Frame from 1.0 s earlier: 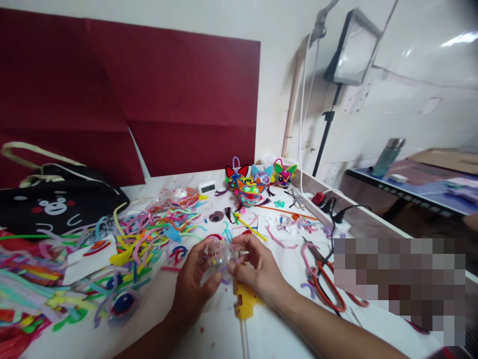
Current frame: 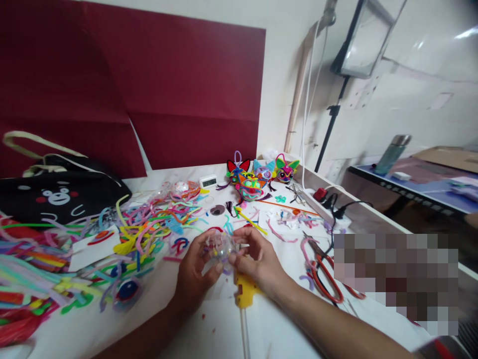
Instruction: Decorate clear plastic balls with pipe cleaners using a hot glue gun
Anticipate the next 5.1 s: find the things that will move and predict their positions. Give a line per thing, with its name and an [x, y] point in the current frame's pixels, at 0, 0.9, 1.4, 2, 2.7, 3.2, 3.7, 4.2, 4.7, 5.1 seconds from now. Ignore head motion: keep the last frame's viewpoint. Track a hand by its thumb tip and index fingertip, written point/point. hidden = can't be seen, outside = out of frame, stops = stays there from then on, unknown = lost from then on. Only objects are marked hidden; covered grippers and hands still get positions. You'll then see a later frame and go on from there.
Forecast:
left hand: [220, 260]/[211, 235] [222, 260]/[214, 234] [222, 260]/[213, 234] [224, 259]/[214, 233] [222, 256]/[215, 233] [216, 249]/[218, 232] [203, 236]/[220, 231] [206, 238]/[224, 233] stops
right hand: [226, 261]/[234, 237] [226, 260]/[235, 236] [226, 260]/[235, 236] [226, 260]/[236, 235] [227, 259]/[237, 234] [233, 248]/[238, 232] [239, 243]/[239, 231] [224, 269]/[232, 229] stops

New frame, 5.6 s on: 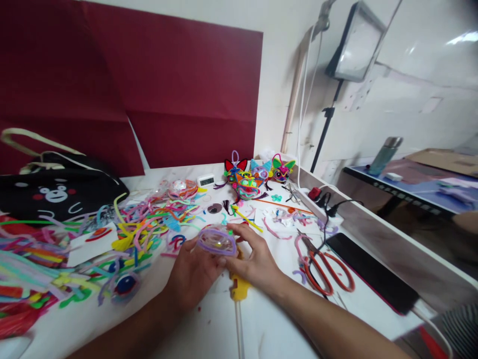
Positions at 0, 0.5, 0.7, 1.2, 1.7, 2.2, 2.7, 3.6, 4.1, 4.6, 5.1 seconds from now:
clear plastic ball with purple pipe cleaner: [217, 239] [218, 241] [218, 243] [220, 244] stops
left hand: [205, 235]/[223, 231] [206, 238]/[222, 230] [206, 238]/[220, 229] [208, 239]/[222, 231] [209, 240]/[222, 232] [210, 241]/[222, 234] [209, 243]/[221, 234] [211, 245]/[223, 233] [206, 240]/[221, 231] [210, 238]/[224, 231] [217, 251]/[227, 234]
right hand: [217, 263]/[224, 227] [218, 269]/[222, 226] [218, 270]/[221, 227] [219, 267]/[222, 226] [223, 260]/[222, 228] [222, 264]/[224, 231] [223, 265]/[224, 232] [224, 265]/[230, 226] [224, 264]/[231, 225] [227, 258]/[233, 222] [224, 262]/[231, 223]

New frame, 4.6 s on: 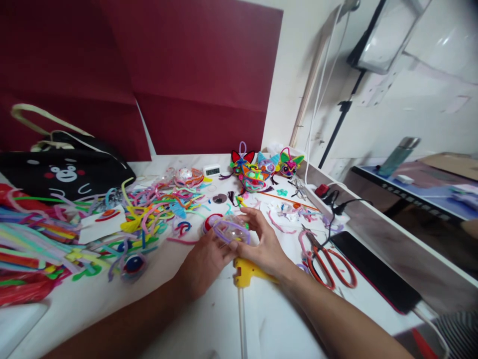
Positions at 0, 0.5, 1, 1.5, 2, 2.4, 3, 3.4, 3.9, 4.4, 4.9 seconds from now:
left hand: [216, 226]/[230, 221] [224, 239]/[234, 224] [226, 240]/[230, 223] [225, 237]/[227, 222] [224, 237]/[226, 224] [225, 237]/[227, 223] [225, 237]/[227, 223] [226, 236]/[226, 223] [226, 237]/[227, 222] [225, 236]/[228, 222] [220, 229]/[231, 222]
right hand: [233, 246]/[240, 212] [230, 250]/[238, 213] [230, 247]/[234, 214] [233, 247]/[231, 225] [232, 247]/[231, 225] [232, 248]/[230, 227] [231, 247]/[229, 229] [231, 247]/[229, 230] [231, 246]/[229, 233] [231, 245]/[228, 232] [230, 248]/[226, 236]

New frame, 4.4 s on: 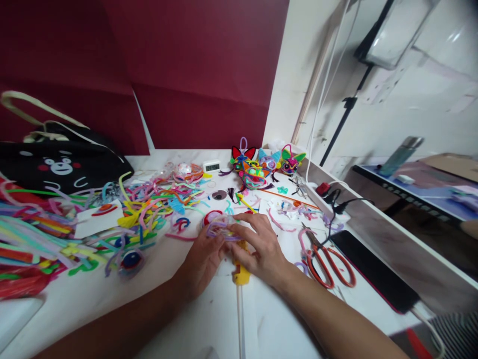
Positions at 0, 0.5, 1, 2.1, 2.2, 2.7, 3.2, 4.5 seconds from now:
right hand: [230, 243]/[228, 229] [229, 246]/[225, 233] [229, 248]/[224, 237] [227, 250]/[222, 240] stops

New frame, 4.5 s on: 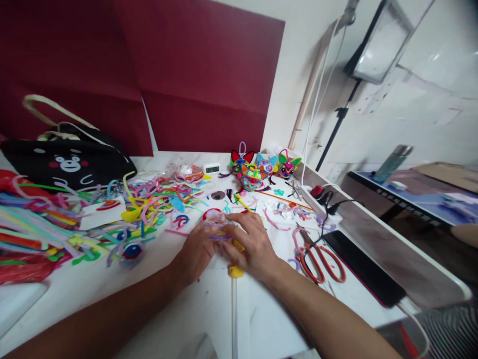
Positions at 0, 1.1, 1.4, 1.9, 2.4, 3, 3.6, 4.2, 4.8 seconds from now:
clear plastic ball with purple pipe cleaner: [218, 230] [216, 227] [218, 228] [214, 235] [214, 235] [210, 226] [205, 225] [209, 227] [212, 234]
yellow hot glue gun: [235, 269] [235, 269] [235, 269] [235, 269] [235, 269] [238, 258] [242, 252] [270, 228] [261, 225]
left hand: [221, 226]/[231, 218] [216, 223]/[221, 215] [218, 226]/[222, 218] [214, 231]/[218, 222] [215, 232]/[218, 222] [210, 224]/[211, 217] [208, 223]/[209, 214] [211, 226]/[211, 214] [213, 231]/[215, 217]
right hand: [224, 242]/[220, 233] [222, 241]/[223, 217] [220, 243]/[220, 224] [216, 248]/[217, 227] [214, 249]/[217, 228] [254, 265]/[247, 256] [264, 269]/[248, 245] [277, 250]/[265, 243] [272, 240]/[254, 240]

